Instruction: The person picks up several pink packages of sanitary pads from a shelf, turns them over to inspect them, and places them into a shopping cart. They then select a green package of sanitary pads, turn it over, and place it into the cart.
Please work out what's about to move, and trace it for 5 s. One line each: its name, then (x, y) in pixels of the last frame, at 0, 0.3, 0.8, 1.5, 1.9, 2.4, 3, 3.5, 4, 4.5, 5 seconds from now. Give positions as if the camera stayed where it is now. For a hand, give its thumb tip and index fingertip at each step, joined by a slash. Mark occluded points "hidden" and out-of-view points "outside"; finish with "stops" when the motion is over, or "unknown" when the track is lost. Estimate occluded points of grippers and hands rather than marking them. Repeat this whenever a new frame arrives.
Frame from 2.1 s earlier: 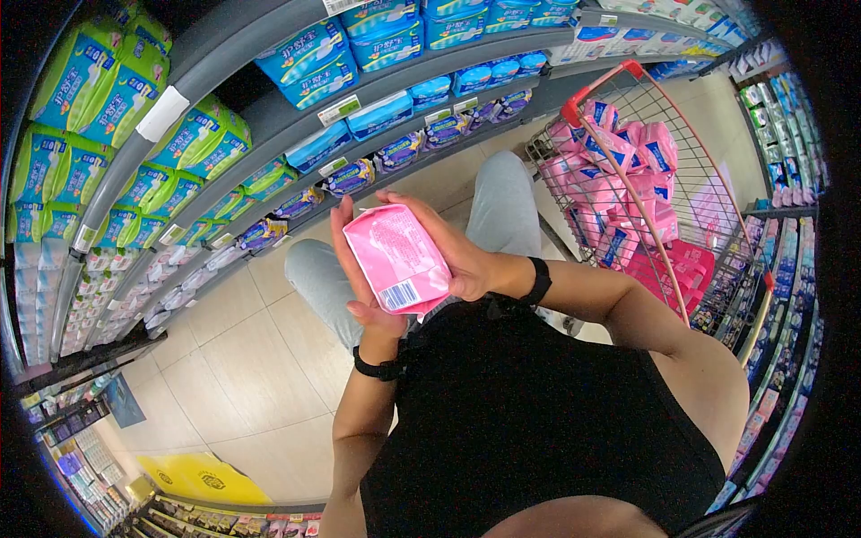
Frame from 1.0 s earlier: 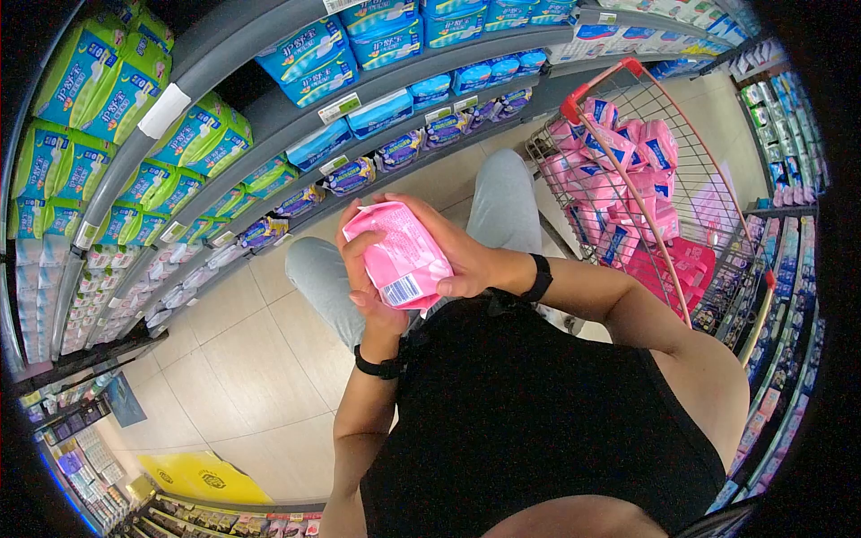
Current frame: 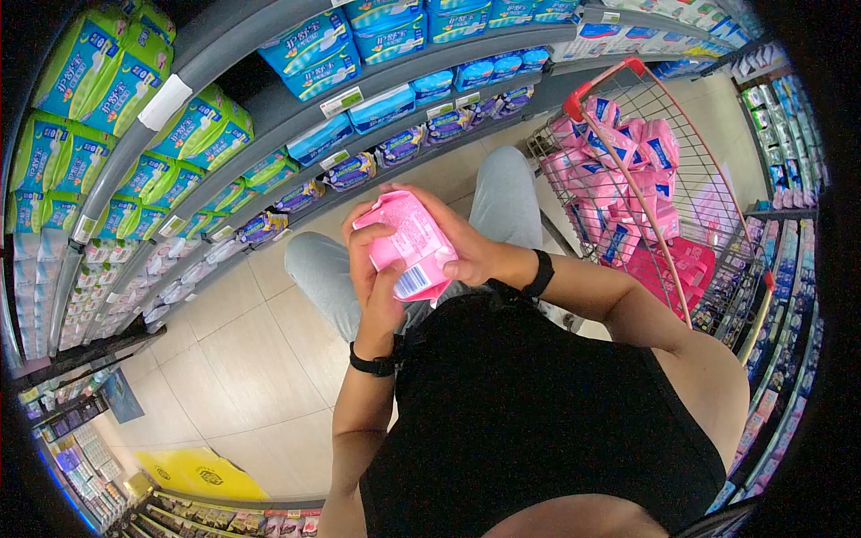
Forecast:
pink sanitary pad package: (406, 245) (411, 243) (418, 247) (425, 248) (427, 257) (466, 258) (465, 274) (466, 278) (425, 240) (444, 182) (458, 161)
left hand: (405, 262)/(389, 231) (413, 266)/(385, 221) (408, 234)/(378, 208) (380, 226)/(370, 221) (378, 236)/(365, 235) (501, 316)/(419, 225) (495, 307)/(451, 243) (495, 321)/(442, 247) (465, 286)/(386, 209) (482, 239)/(394, 157) (477, 209)/(430, 153)
right hand: (452, 270)/(398, 185) (449, 239)/(396, 181) (409, 228)/(392, 197) (419, 217)/(398, 198) (421, 221)/(402, 206) (474, 202)/(439, 228) (466, 231)/(434, 240) (483, 244)/(446, 251) (450, 222)/(415, 229) (466, 168)/(429, 174) (493, 143)/(461, 136)

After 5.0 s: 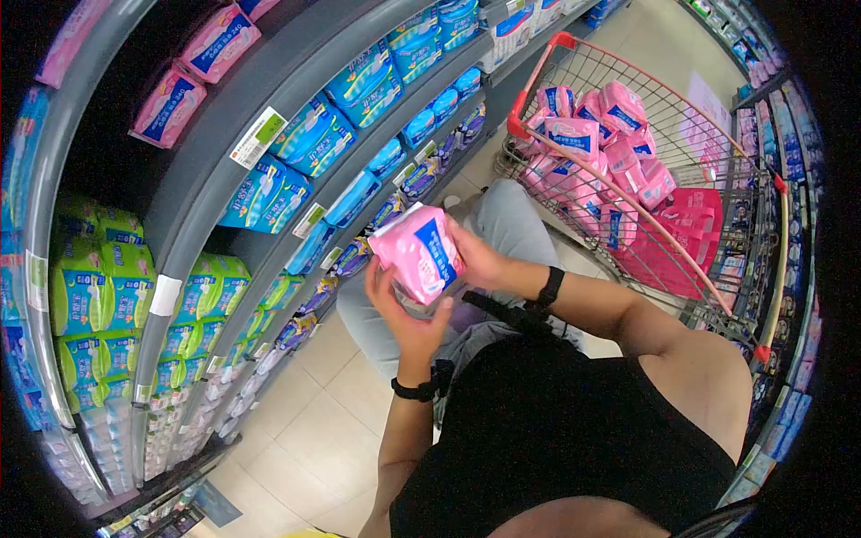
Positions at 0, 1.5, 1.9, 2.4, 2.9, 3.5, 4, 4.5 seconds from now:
pink sanitary pad package: (219, 43) (219, 43) (219, 43) (222, 39) (215, 42) (232, 37) (313, 215) (419, 319)
left hand: (449, 292)/(386, 266) (438, 301)/(433, 291) (271, 230)/(259, 214) (211, 55)/(186, 31) (212, 65)/(192, 30) (229, 53)/(195, 11) (299, 267)/(218, 230) (375, 331)/(386, 304)
right hand: (445, 218)/(417, 219) (816, 255)/(769, 438) unknown

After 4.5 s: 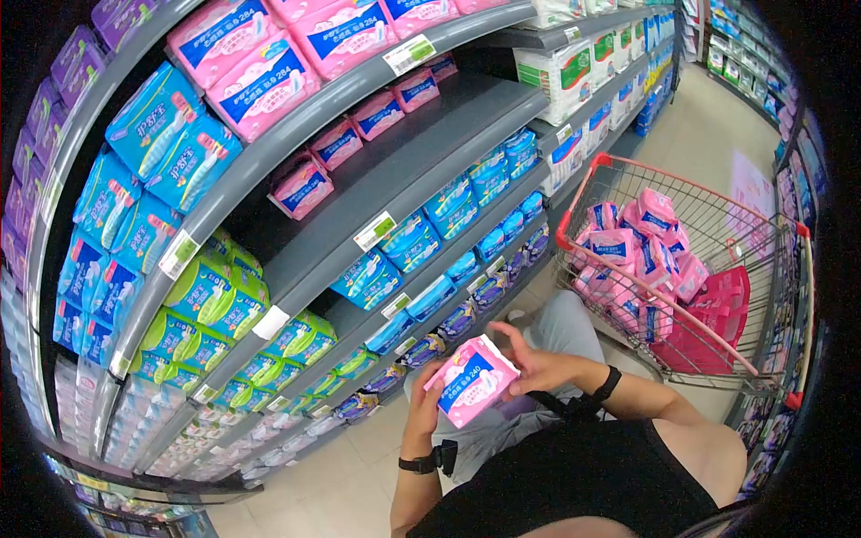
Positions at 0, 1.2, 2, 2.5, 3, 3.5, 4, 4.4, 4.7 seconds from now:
pink sanitary pad package: (472, 381) (500, 374) (501, 380) (503, 379) (487, 389) (490, 385) (492, 382) (504, 376) (500, 375)
left hand: (438, 377)/(448, 364) (481, 376)/(467, 350) (460, 383)/(455, 369) (436, 393)/(440, 353) (420, 405)/(423, 348) (440, 380)/(448, 356) (484, 368)/(466, 350) (479, 362)/(473, 346) (482, 369)/(477, 351)
right hand: (509, 397)/(491, 331) (511, 400)/(498, 346) (488, 421)/(467, 365) (495, 432)/(472, 345) (490, 431)/(466, 348) (488, 419)/(467, 345) (500, 399)/(484, 337) (501, 351)/(499, 335) (515, 333)/(495, 350)

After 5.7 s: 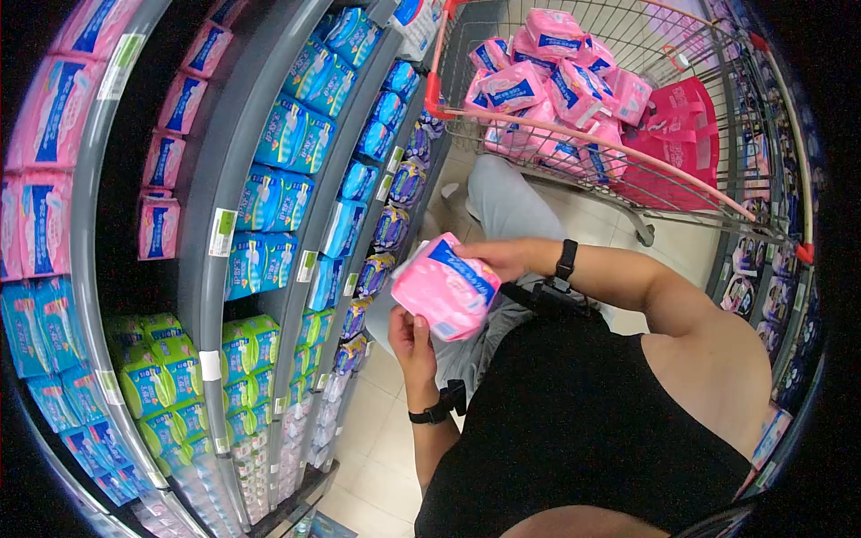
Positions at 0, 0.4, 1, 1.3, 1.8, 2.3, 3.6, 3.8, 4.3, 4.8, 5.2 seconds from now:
pink sanitary pad package: (445, 285) (519, 101) (631, 106) stops
pink sanitary pad package: (159, 226) (159, 226) (159, 226) (159, 226) (160, 224) (160, 220) (424, 326) (420, 311) (466, 300) (449, 330) (433, 334)
left hand: (419, 316)/(416, 307) (418, 299)/(419, 296) (312, 299)/(308, 294) (176, 261)/(160, 248) (171, 233)/(139, 226) (169, 237)/(128, 228) (426, 348)/(392, 339) (406, 341)/(398, 329) (451, 331)/(428, 315) (450, 361)/(409, 349) (431, 373)/(376, 363)
right hand: (451, 251)/(435, 276) (534, 114)/(476, 129) (490, 180)/(471, 195) (477, 187)/(461, 206) (483, 187)/(463, 203) (473, 193)/(456, 208) (443, 269)/(431, 275) (437, 303)/(421, 302) (465, 299)/(450, 284) (455, 330)/(436, 312) (453, 337)/(432, 324)

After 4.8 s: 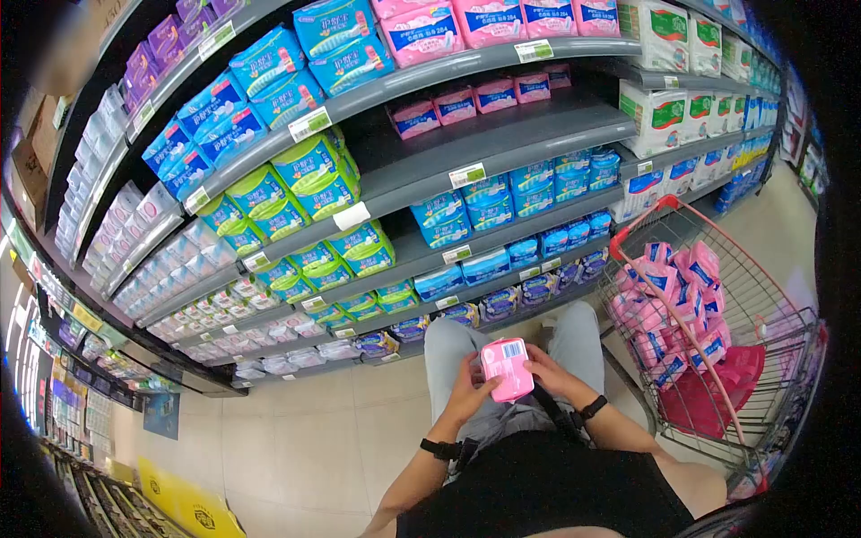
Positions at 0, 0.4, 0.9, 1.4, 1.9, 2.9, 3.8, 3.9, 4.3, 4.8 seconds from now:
pink sanitary pad package: (507, 369) (501, 359) (481, 335) (489, 323) (518, 319) (514, 346) (512, 348) (515, 348) (514, 353) (504, 355)
left hand: (500, 378)/(476, 352) (493, 366)/(463, 331) (461, 324)/(454, 301) (485, 340)/(466, 288) (510, 321)/(488, 289) (488, 308)/(493, 286) (520, 352)/(492, 279) (523, 354)/(493, 281) (525, 346)/(493, 286) (511, 331)/(498, 292)
right hand: (522, 363)/(515, 348) (517, 366)/(506, 353) (504, 343)/(497, 324) (493, 326)/(513, 275) (542, 309)/(545, 296) (514, 348)/(518, 289) (505, 348)/(517, 286) (509, 345)/(519, 288) (510, 349)/(516, 295) (525, 348)/(530, 292)

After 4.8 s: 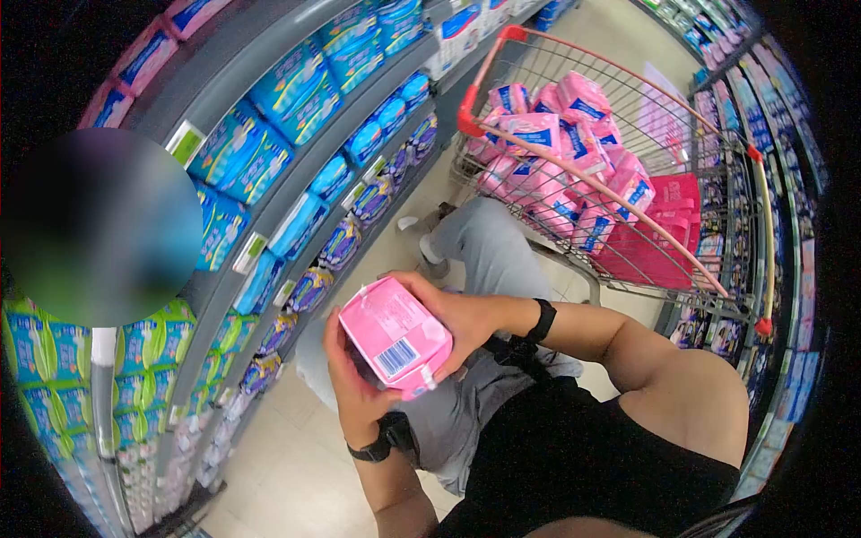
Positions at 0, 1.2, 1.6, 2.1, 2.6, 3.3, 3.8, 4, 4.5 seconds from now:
pink sanitary pad package: (394, 336) (516, 90) stops
left hand: (404, 386)/(335, 311) (374, 350)/(362, 346) (319, 399)/(312, 403) (332, 425)/(329, 429) (382, 416)/(370, 413) (295, 419)/(248, 408) unknown
right hand: (437, 382)/(384, 282) (433, 221)/(434, 232) (424, 232)/(426, 248) (402, 268)/(409, 275) (401, 277)/(408, 284) (387, 292)/(395, 295) (383, 295)/(388, 295) (385, 293)/(392, 293) (382, 308)/(387, 304)

